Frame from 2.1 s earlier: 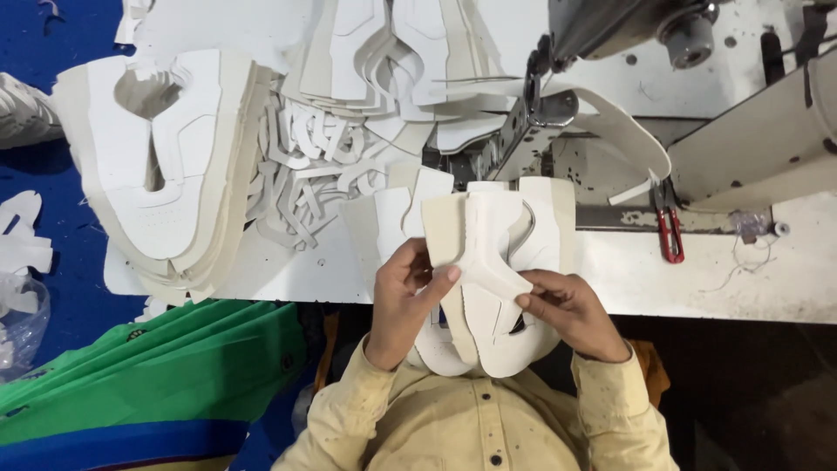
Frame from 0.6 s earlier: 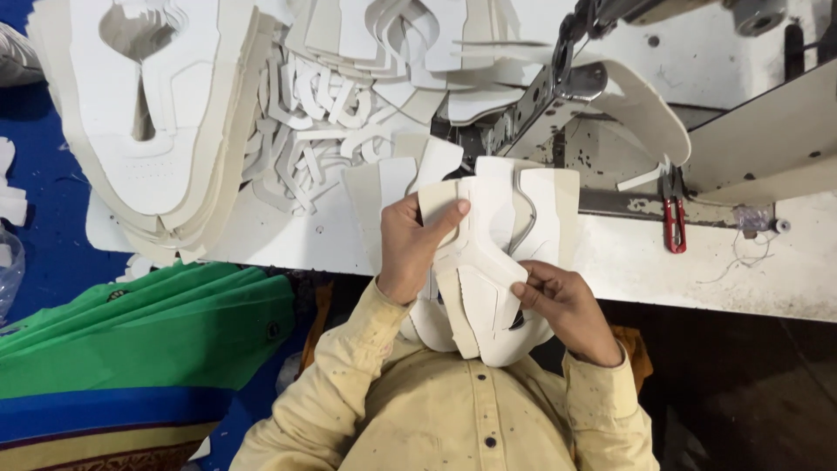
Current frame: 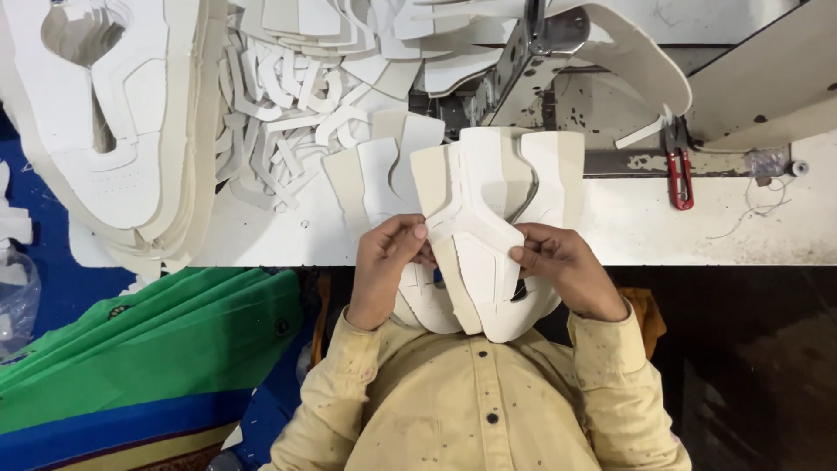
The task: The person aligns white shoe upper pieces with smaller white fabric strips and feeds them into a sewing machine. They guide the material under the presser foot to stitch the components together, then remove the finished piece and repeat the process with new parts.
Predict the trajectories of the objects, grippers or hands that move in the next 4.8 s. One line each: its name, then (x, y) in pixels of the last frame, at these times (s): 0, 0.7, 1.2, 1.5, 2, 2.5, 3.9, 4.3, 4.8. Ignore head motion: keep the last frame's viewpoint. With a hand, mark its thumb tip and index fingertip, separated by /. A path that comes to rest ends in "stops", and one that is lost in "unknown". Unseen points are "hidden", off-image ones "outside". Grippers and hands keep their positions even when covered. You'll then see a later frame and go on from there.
white Y-shaped fabric strip: (471, 218) (469, 212) (470, 211) (507, 282) (273, 189) (11, 235) hidden hidden hidden
white and cream shoe upper: (494, 251) (489, 250) (491, 245) (526, 314) (491, 220) (474, 218) (249, 273) (191, 28) (372, 39)
white and cream shoe upper: (373, 183) (373, 183) (373, 183) (373, 183) (373, 183) (373, 183) (373, 183) (445, 240) (451, 250)
left hand: (418, 227)/(432, 226) (409, 225)/(430, 218) (422, 232)/(429, 220) (480, 301)/(468, 274) (302, 213)/(295, 207) (78, 255)/(68, 247) (223, 305)/(180, 270) (121, 34)/outside (362, 190)/(337, 161)
right hand: (514, 253)/(502, 236) (512, 247)/(502, 227) (512, 251)/(504, 229) (544, 322)/(545, 308) (524, 237)/(514, 211) (508, 225)/(491, 199) (568, 251)/(545, 253) (488, 302)/(507, 311) (489, 304)/(477, 298)

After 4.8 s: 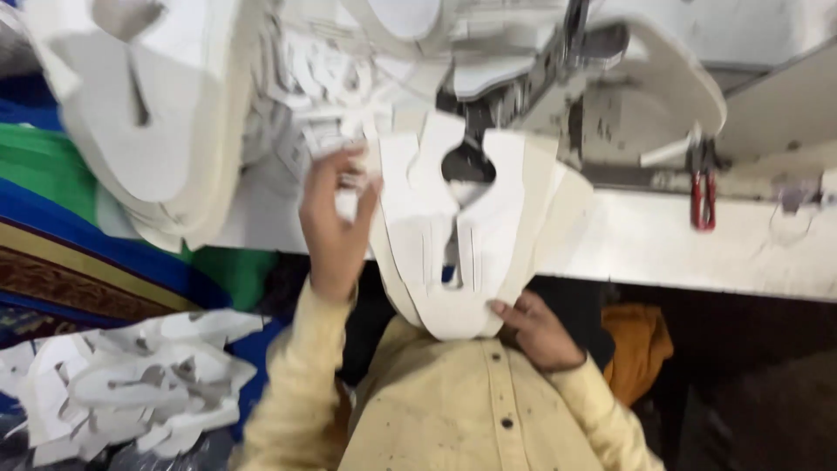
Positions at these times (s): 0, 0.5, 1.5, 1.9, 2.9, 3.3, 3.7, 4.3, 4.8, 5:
white and cream shoe upper: (460, 249) (443, 250) (366, 7) outside stops
white and cream shoe upper: (562, 216) (556, 212) (491, 263) (500, 252) (524, 229) (503, 231) (495, 222) (497, 219) (470, 382) (473, 364)
white Y-shaped fabric strip: hidden hidden hidden hidden (424, 179) (395, 280) (470, 221) (479, 216) (450, 394) (455, 374)
left hand: (378, 178)/(355, 148) (473, 362)/(459, 290) (415, 71)/outside (439, 247)/(395, 202) (408, 215)/(398, 207) (397, 280)/(398, 274) (470, 250)/(468, 236) (474, 252)/(469, 240) unknown
right hand: (496, 306)/(484, 299) (507, 320)/(478, 277) (517, 305)/(512, 279) (537, 281)/(534, 262) (534, 256)/(535, 232) (515, 260)/(520, 228) (489, 238)/(493, 209) (484, 267)/(491, 198) (477, 400)/(473, 382) unknown

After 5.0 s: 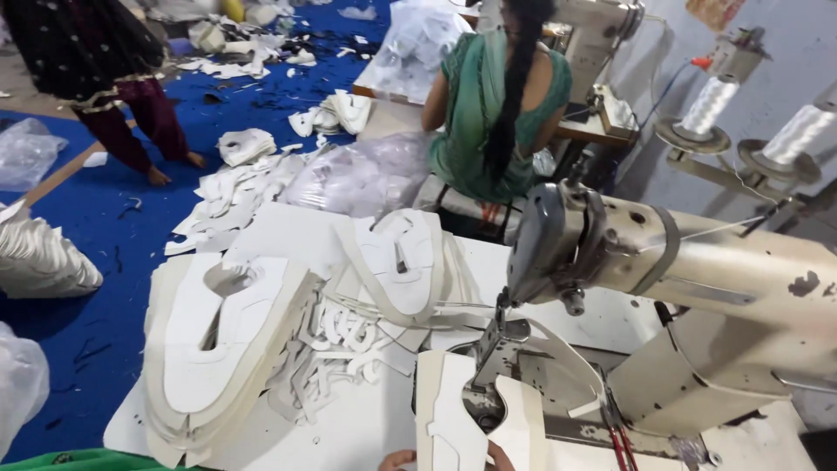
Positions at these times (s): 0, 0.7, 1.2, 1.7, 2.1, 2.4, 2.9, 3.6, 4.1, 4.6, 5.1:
white and cream shoe upper: (462, 436) (485, 310) (484, 305) (487, 304) (484, 307) (494, 297) (490, 297) (491, 297) (489, 294) (492, 302) (499, 310)
white Y-shaped fabric strip: (444, 447) (485, 310) (484, 309) (488, 307) (483, 307) (492, 294) (487, 286) (485, 285) (487, 287) (494, 306) (496, 317)

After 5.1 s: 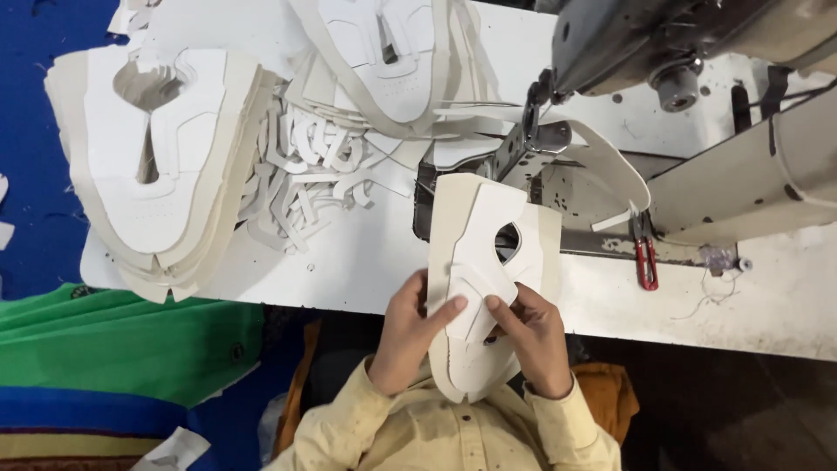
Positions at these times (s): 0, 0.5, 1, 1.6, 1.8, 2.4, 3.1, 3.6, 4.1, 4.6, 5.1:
white and cream shoe upper: (487, 281) (488, 277) (479, 261) (496, 255) (484, 210) (480, 167) (481, 162) (471, 167) (477, 176) stops
white Y-shaped fabric strip: (484, 288) (492, 278) (482, 275) (498, 258) (491, 217) (480, 174) (481, 164) (485, 162) (498, 152) (495, 156) (500, 144)
left hand: (464, 298)/(459, 277) (460, 270)/(469, 267) (460, 256)/(465, 254) (510, 220)/(503, 206) (511, 172)/(506, 141) (511, 128)/(504, 101) (506, 133)/(497, 85) (503, 135)/(483, 107) (503, 128)/(484, 100) (502, 123)/(485, 95) (500, 120)/(483, 90)
right hand: (489, 301)/(484, 288) (492, 299)/(489, 295) (519, 281)/(491, 276) (504, 268)/(490, 275) (503, 223)/(479, 233) (498, 168)/(471, 179) (500, 161)/(478, 171) (498, 156)/(479, 168) (514, 145)/(495, 156) (519, 139)/(494, 173) (538, 252)/(529, 230)

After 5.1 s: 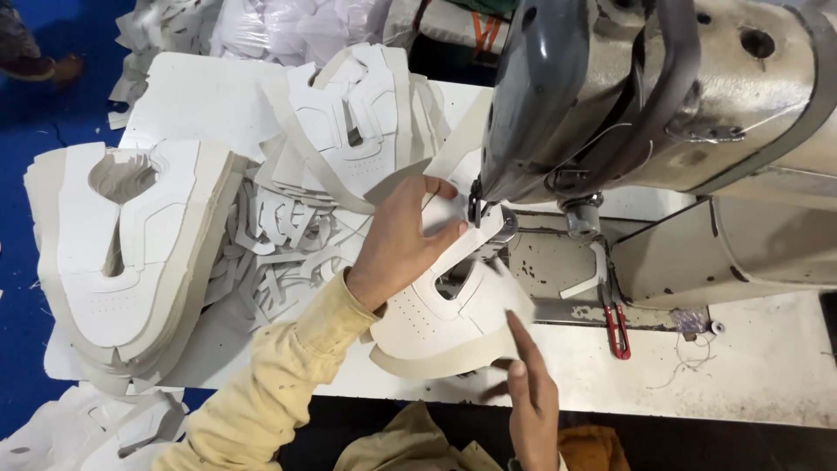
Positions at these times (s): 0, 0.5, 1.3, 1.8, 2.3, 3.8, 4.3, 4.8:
white and cream shoe upper: (455, 275) (489, 266) (489, 266) (489, 266) (489, 266) (480, 270) (496, 271) (502, 254)
white Y-shaped fabric strip: (473, 235) (490, 246) (490, 246) (490, 246) hidden (472, 255) (484, 250) (483, 228)
white and cream shoe upper: (439, 223) (439, 223) (257, 170) (293, 195) (349, 147) stops
left hand: (463, 227)/(445, 196) (360, 257)/(341, 239) (339, 232)/(323, 224) (337, 230)/(316, 227) (390, 250)/(357, 209) (467, 260)/(445, 211) (474, 264)/(446, 215) (470, 270)/(455, 230)
right hand: (515, 355)/(510, 321) (503, 365)/(495, 328) (424, 363)/(435, 371) (398, 351)/(425, 314) (488, 364)/(503, 337) (491, 309)/(480, 268) (524, 327)/(549, 279) (523, 326)/(552, 275)

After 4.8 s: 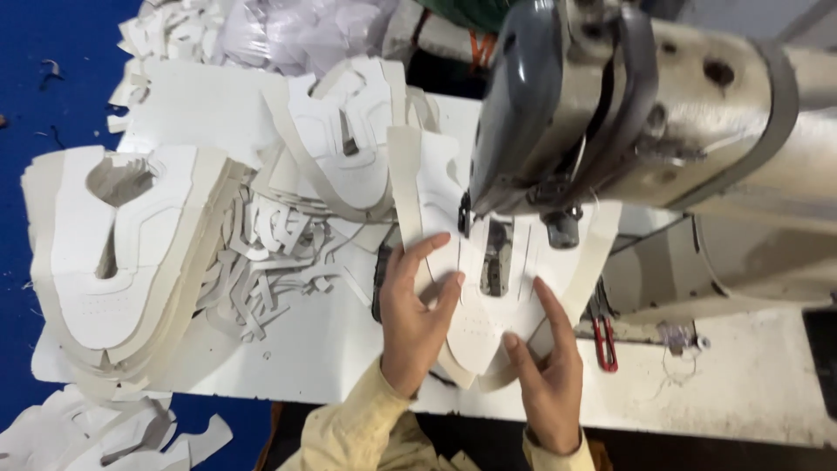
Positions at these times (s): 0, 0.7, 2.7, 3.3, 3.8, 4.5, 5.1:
white and cream shoe upper: (490, 262) (480, 253) (461, 252) (484, 281) (482, 287) (484, 271) (477, 260)
white Y-shaped fabric strip: (473, 235) (466, 231) (461, 238) (469, 289) (468, 291) (474, 278) (458, 261)
left hand: (458, 275)/(446, 236) (456, 257)/(441, 215) (426, 270)/(427, 248) (468, 321)/(461, 301) (469, 319)/(468, 288) (470, 268)/(470, 244) (466, 299)/(442, 255)
right hand: (507, 334)/(537, 285) (511, 316)/(542, 259) outside (689, 366)/(707, 324) (520, 341)/(507, 342) (520, 293)/(511, 299) (490, 293)/(475, 300)

